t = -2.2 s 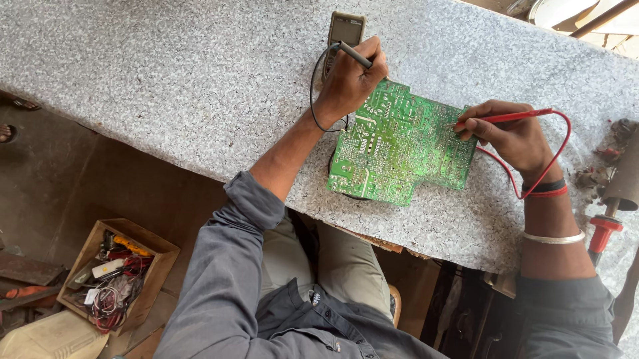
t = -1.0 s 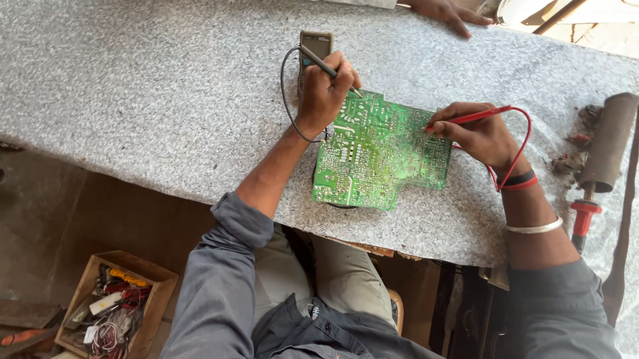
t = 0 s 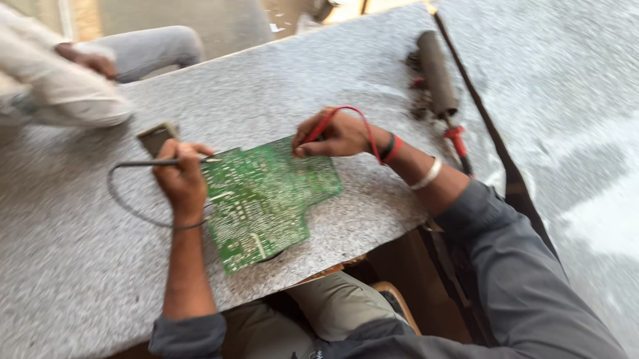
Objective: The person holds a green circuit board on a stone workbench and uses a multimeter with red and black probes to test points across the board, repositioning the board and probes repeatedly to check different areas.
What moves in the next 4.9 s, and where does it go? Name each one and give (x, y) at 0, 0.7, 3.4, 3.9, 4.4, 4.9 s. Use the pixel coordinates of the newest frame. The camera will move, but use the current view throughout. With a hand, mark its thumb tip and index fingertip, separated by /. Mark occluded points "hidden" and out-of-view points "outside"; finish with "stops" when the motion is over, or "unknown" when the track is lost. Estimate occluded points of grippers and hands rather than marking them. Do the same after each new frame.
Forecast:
red multimeter probe: (318, 130) (324, 137) (327, 155) (327, 151) (329, 159) (321, 160)
right hand: (300, 157)/(295, 155) (310, 161)/(299, 160) (299, 170)/(302, 169) (295, 166)/(300, 163) (299, 172)/(301, 173) (294, 175)/(293, 172)

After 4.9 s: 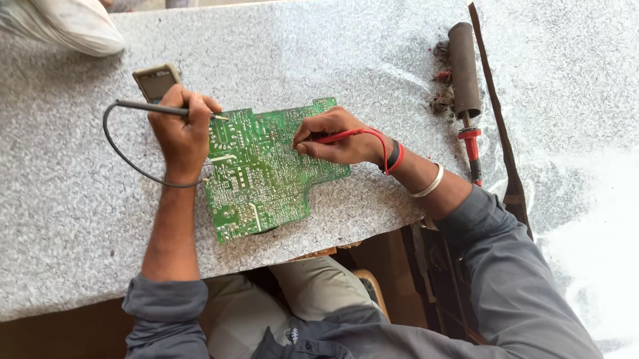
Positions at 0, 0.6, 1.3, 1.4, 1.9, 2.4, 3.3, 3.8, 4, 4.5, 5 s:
black multimeter probe: (168, 110) (161, 112) (162, 111) (162, 112) (163, 110) (164, 110) (164, 111) (164, 111) (164, 110) (161, 113) (154, 114)
left hand: (197, 94)/(199, 114) (190, 95)/(195, 116) (191, 94)/(194, 114) (192, 94)/(194, 114) (192, 93)/(196, 113) (193, 93)/(196, 114) (192, 94)/(196, 114) (193, 94)/(197, 114) (194, 94)/(196, 114) (186, 97)/(189, 120) (183, 98)/(189, 120)

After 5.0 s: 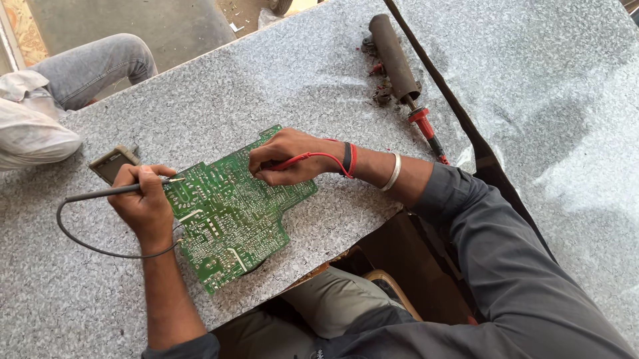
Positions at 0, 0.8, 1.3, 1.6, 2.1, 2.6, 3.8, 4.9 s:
black multimeter probe: (122, 189) (131, 181) stops
left hand: (144, 167)/(157, 184) (153, 158)/(162, 174) stops

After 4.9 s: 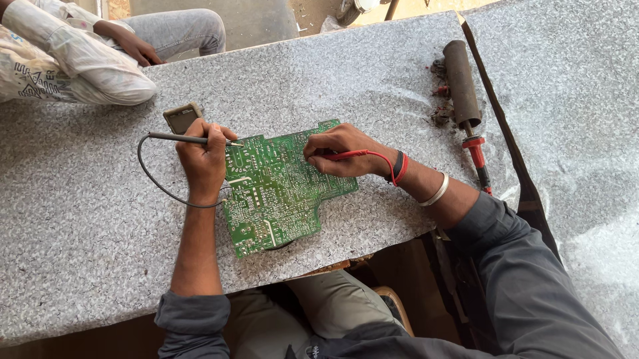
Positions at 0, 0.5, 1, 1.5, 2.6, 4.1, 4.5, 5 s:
red multimeter probe: (339, 156) (340, 155) (340, 156) (340, 156) (340, 157) (319, 159) (326, 157) (339, 153)
black multimeter probe: (193, 140) (193, 138) (192, 139) (192, 140) (191, 142) (169, 145) (180, 142) (193, 136)
left hand: (216, 123)/(219, 142) (216, 122)/(220, 141) (216, 124)/(219, 142) (215, 124)/(220, 142) (215, 126)/(219, 143) (189, 139)/(192, 155) (198, 128)/(199, 151) (214, 121)/(218, 139)
right hand: (314, 159)/(311, 160) (315, 158)/(311, 159) (315, 158)/(311, 161) (316, 159)/(312, 161) (314, 162)/(312, 161) (297, 169)/(297, 164) (304, 163)/(303, 161) (313, 159)/(311, 157)

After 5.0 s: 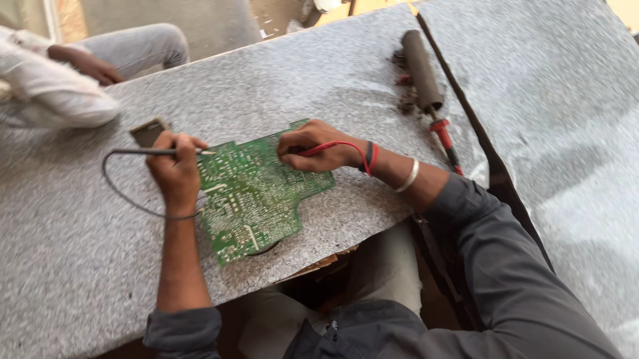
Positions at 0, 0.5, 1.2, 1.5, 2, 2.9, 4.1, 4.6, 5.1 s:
green circuit board: (259, 190) (259, 190) (259, 190) (259, 190) (259, 190) (256, 194) (281, 175) (280, 177) (281, 170)
red multimeter probe: (312, 151) (315, 150) (303, 159) (303, 159) (306, 143) (305, 121) (329, 99) (324, 101) (330, 107)
black multimeter probe: (162, 152) (164, 150) (149, 158) (149, 159) (148, 160) (151, 160) (175, 148) (168, 157) (192, 155)
left hand: (182, 134)/(189, 152) (185, 132)/(190, 152) (174, 141)/(182, 162) (173, 141)/(179, 164) (172, 140)/(179, 164) (174, 141)/(181, 161) (197, 128)/(198, 148) (180, 140)/(202, 149) (210, 142)/(217, 132)
right hand: (287, 160)/(285, 158) (289, 159)/(286, 157) (282, 167)/(282, 164) (281, 167)/(281, 165) (280, 152)/(280, 152) (281, 127)/(283, 127) (299, 98)/(301, 97) (296, 103)/(297, 103) (299, 96)/(297, 94)

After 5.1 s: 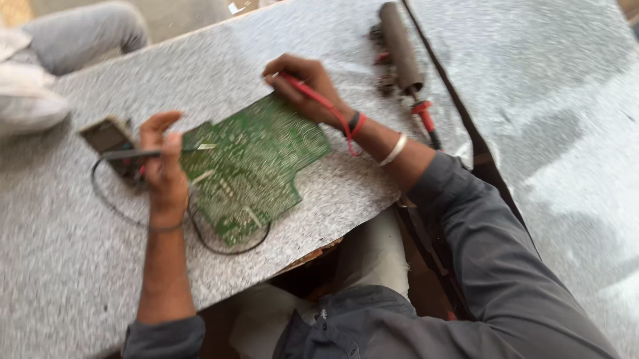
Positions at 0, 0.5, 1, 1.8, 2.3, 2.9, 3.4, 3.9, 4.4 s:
green circuit board: (255, 165) (254, 154) (257, 153) (256, 154) (256, 154) (257, 153) (256, 151) (257, 150) (251, 161)
red multimeter probe: (305, 90) (317, 59) (295, 92) (292, 89) (291, 91) (289, 89) (291, 90) (292, 81) (297, 86)
black multimeter probe: (155, 153) (170, 143) (174, 141) (169, 142) (168, 142) (171, 141) (175, 134) (165, 120) (169, 127)
left hand: (174, 137)/(181, 125) (186, 129)/(197, 124) (192, 127)/(204, 123) (186, 128)/(203, 125) (186, 128)/(203, 125) (188, 128)/(204, 125) (194, 118)/(211, 117) (191, 99)/(211, 100) (198, 116)/(207, 105)
right hand: (270, 79)/(268, 77) (311, 39)/(279, 59) (277, 114)/(277, 105) (276, 105)/(274, 100) (275, 105)/(272, 102) (275, 104)/(271, 99) (275, 105)/(270, 100) (283, 90)/(282, 89) (286, 103)/(281, 98)

